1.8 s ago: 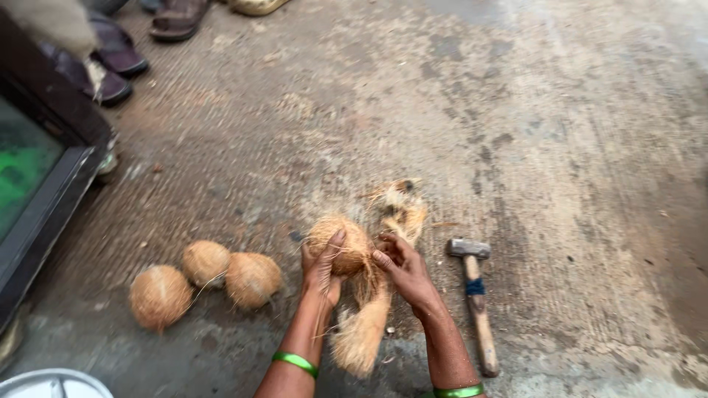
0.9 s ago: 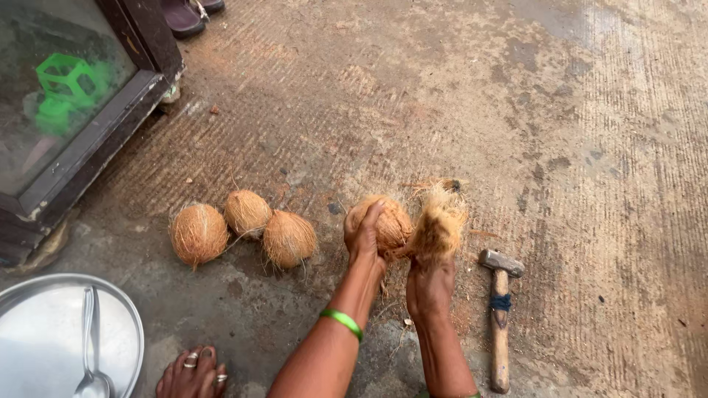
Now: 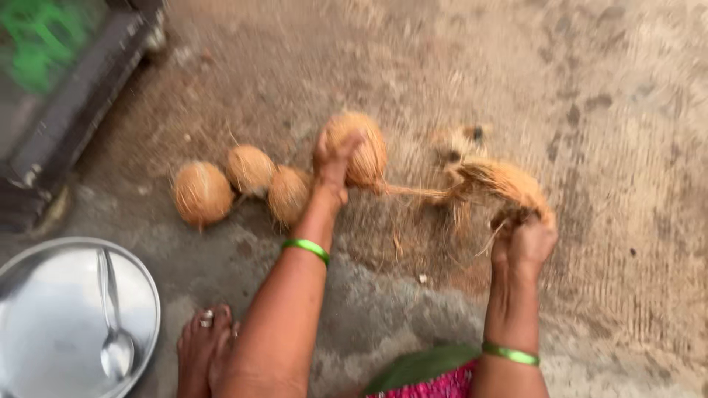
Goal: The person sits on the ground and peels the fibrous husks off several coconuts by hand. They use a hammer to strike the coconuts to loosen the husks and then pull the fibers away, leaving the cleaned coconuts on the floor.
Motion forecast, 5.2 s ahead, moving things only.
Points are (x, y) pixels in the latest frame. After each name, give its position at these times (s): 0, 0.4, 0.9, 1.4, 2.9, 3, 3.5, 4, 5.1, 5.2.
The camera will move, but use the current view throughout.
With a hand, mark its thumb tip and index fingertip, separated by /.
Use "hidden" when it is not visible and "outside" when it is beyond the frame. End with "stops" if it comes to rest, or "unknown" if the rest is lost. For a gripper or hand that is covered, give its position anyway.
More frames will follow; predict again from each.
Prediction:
brown coconut with pointed tip: (354, 149) (377, 190) (384, 190) (380, 168) (369, 126) (378, 135) (419, 183) (368, 139) (368, 183) (383, 199)
long tuft of coconut husk: (503, 186) (439, 196) (512, 256) stops
left hand: (367, 134)/(341, 117) (402, 204)/(378, 154) (406, 201)/(371, 157) (394, 169)/(361, 147) (390, 116)/(337, 106) (393, 132)/(359, 110) (436, 214)/(404, 139) (371, 142)/(352, 110) (353, 191)/(374, 146) (368, 204)/(391, 159)
right hand: (518, 209)/(528, 194) (463, 210)/(487, 186) (392, 206)/(414, 167) (396, 202)/(413, 181) (423, 187)/(414, 184) (447, 183)/(457, 169) (461, 177)/(460, 172) (442, 195)/(440, 192) (430, 191)/(428, 179) (429, 188)/(426, 178)

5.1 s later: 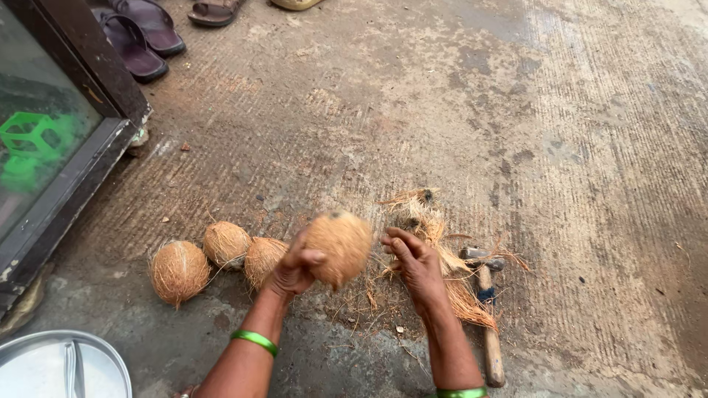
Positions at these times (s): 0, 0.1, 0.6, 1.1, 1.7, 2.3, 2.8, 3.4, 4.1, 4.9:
brown coconut with pointed tip: (336, 248) (351, 260) (315, 208) (352, 247) (349, 252) (365, 239) (356, 240) (343, 243) (331, 235) (350, 254)
left hand: (323, 256)/(339, 214) (338, 266)/(355, 224) (303, 212)/(315, 186) (338, 246)/(349, 213) (330, 246)/(343, 214) (342, 235)/(357, 217) (349, 236)/(345, 214) (334, 248)/(339, 212) (326, 239)/(329, 205) (350, 261)/(346, 220)

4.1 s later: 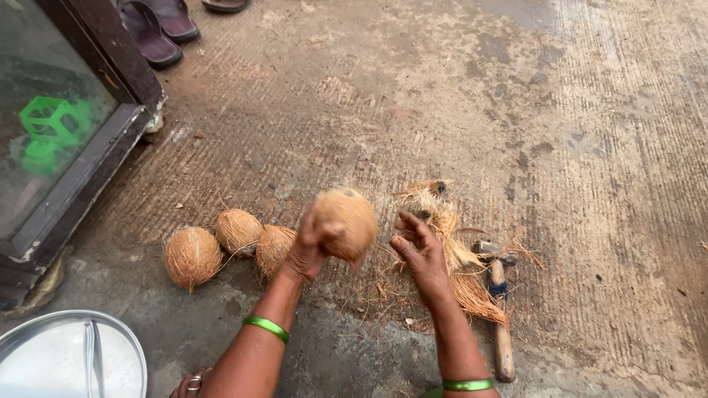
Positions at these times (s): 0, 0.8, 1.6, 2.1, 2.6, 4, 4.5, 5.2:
brown coconut with pointed tip: (343, 223) (361, 244) (345, 223) (285, 143) (336, 204) (324, 202) stops
brown coconut with dark eyes: (275, 250) (275, 250) (275, 250) (275, 250) (275, 250) (350, 287) (339, 288) (330, 269)
left hand: (338, 227)/(342, 193) (362, 250)/(358, 210) (337, 217)/(343, 202) (299, 140)/(258, 136) (346, 222)/(338, 176) (341, 297)/(346, 251) (330, 303)/(344, 252) (306, 271)/(331, 245)
right hand: (398, 242)/(402, 229) (395, 243)/(394, 236) (389, 238)/(384, 236) (417, 250)/(422, 238) (384, 270)/(393, 265) (399, 238)/(395, 245) (367, 262)/(366, 243) (372, 253)/(369, 249)

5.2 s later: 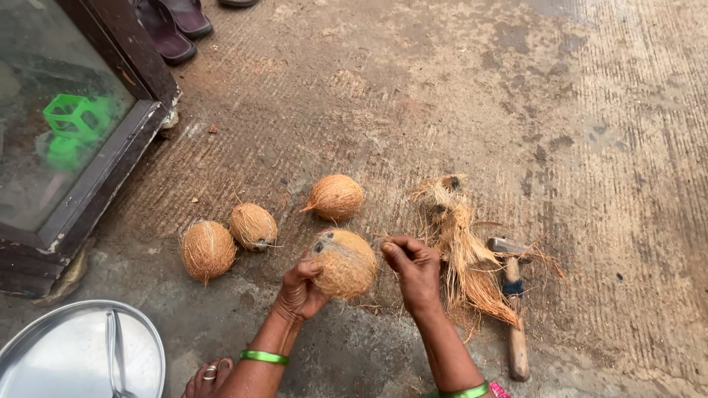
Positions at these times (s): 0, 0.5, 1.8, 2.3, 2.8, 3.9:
brown coconut with dark eyes: (343, 263) (357, 230) (364, 255) (344, 236) (357, 244) (366, 243)
left hand: (319, 265)/(343, 239) (332, 224)/(345, 207) (367, 273)/(352, 223) (334, 243)/(337, 212) (354, 253)/(341, 214) (362, 253)/(339, 222)
right hand: (385, 248)/(382, 243) (369, 270)/(398, 209) (404, 245)/(404, 231) (401, 246)/(405, 237) (432, 241)/(434, 243) (431, 238)/(427, 253)

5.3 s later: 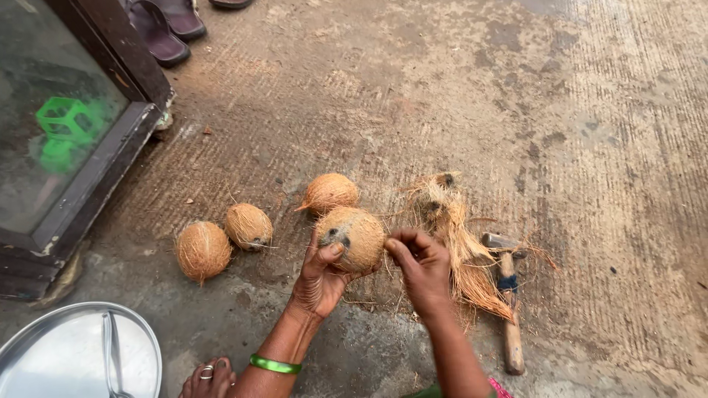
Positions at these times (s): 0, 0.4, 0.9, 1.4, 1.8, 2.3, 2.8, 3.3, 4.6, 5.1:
brown coconut with dark eyes: (352, 239) (352, 240) (369, 260) (371, 263) (364, 263) (383, 233) (353, 239) (365, 274) (353, 251) (357, 243)
left hand: (340, 250)/(336, 211) (336, 256)/(334, 210) (350, 279)/(360, 222) (360, 286)/(368, 227) (364, 281)/(360, 228) (372, 268)/(350, 197) (346, 253)/(328, 203) (351, 285)/(347, 210) (332, 242)/(337, 216) (334, 234)/(353, 224)
right hand: (398, 243)/(396, 239) (410, 237)/(410, 229) (410, 238)/(412, 223) (422, 238)/(425, 230) (418, 232)/(412, 235) (412, 234)/(402, 210) (384, 259)/(388, 237) (405, 236)/(405, 239) (398, 248)/(399, 242) (401, 241)/(401, 240)

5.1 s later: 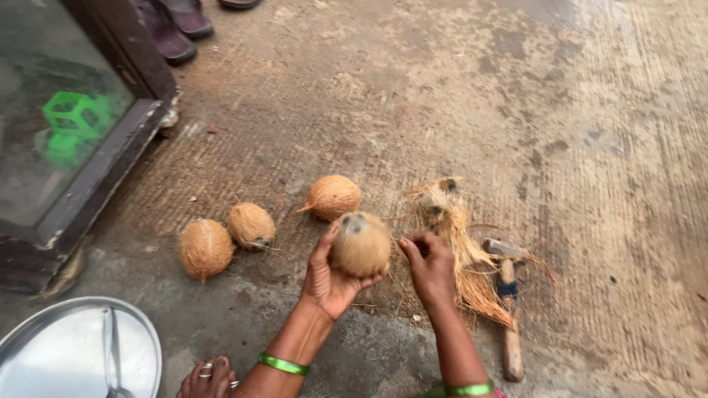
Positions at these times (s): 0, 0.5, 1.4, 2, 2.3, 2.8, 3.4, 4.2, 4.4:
brown coconut with dark eyes: (360, 244) (361, 248) (351, 246) (349, 244) (353, 242) (357, 247) (392, 246) (413, 239) (410, 241)
left hand: (337, 235)/(356, 226) (361, 249)/(342, 233) (352, 244)/(324, 239) (348, 247)/(321, 233) (347, 243)/(323, 228) (365, 251)/(327, 230) (379, 250)/(357, 212) (337, 236)/(331, 218) (391, 248)/(386, 229)
right hand: (402, 244)/(402, 242) (392, 246)/(393, 248) (401, 248)/(394, 265) (387, 246)/(385, 242) (404, 251)/(402, 246) (396, 245)/(395, 253) (423, 233)/(399, 223) (450, 234)/(424, 215) (441, 234)/(420, 216)

